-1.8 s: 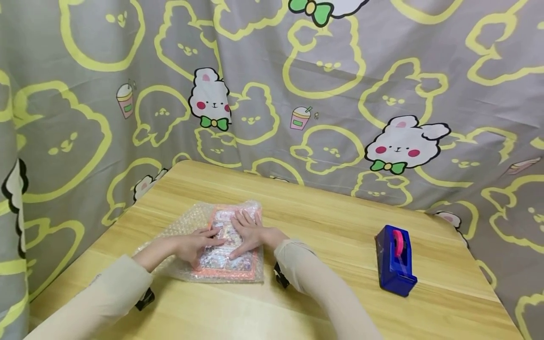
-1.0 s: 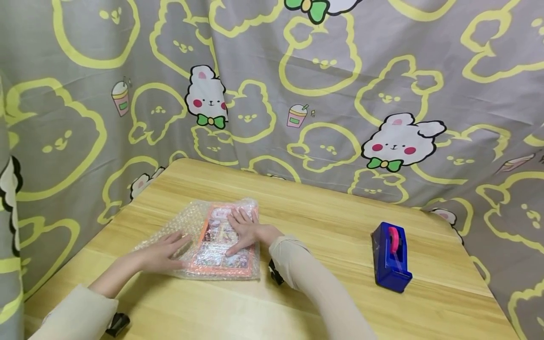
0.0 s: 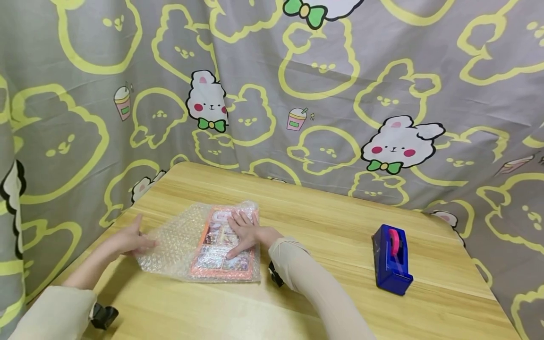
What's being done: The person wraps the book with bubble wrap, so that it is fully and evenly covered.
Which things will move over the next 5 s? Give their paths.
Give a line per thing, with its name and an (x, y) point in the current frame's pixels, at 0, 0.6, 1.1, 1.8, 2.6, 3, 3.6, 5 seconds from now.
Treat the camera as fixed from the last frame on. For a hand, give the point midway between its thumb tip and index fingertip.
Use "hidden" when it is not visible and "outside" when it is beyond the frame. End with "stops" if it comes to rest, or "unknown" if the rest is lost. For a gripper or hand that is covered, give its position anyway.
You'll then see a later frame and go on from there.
clear bubble wrap sheet: (204, 243) (210, 243) (219, 243) (224, 243) stops
left hand: (146, 230) (174, 219) unknown

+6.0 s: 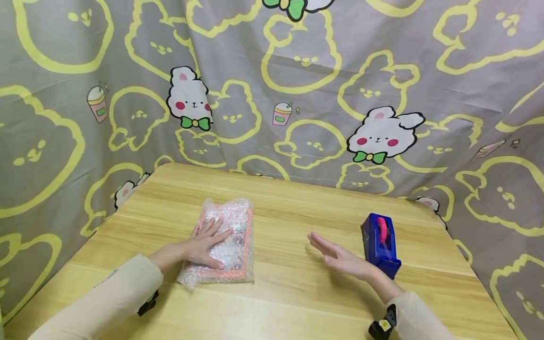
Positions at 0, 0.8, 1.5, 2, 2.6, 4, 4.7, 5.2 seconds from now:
right hand: (318, 245) (381, 247) (407, 247) (406, 244) (410, 247) (394, 261) (392, 266) (389, 247)

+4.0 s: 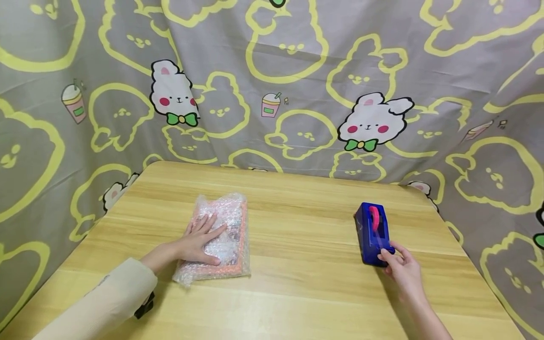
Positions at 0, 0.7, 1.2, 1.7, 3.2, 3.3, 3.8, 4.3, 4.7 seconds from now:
strip of clear tape: (382, 246) (384, 250) (378, 240) (312, 227) (237, 232) (236, 232) (233, 234) (233, 234) hidden
right hand: (388, 247) (386, 251) (382, 234) (318, 217) (235, 223) (234, 224) (229, 228) stops

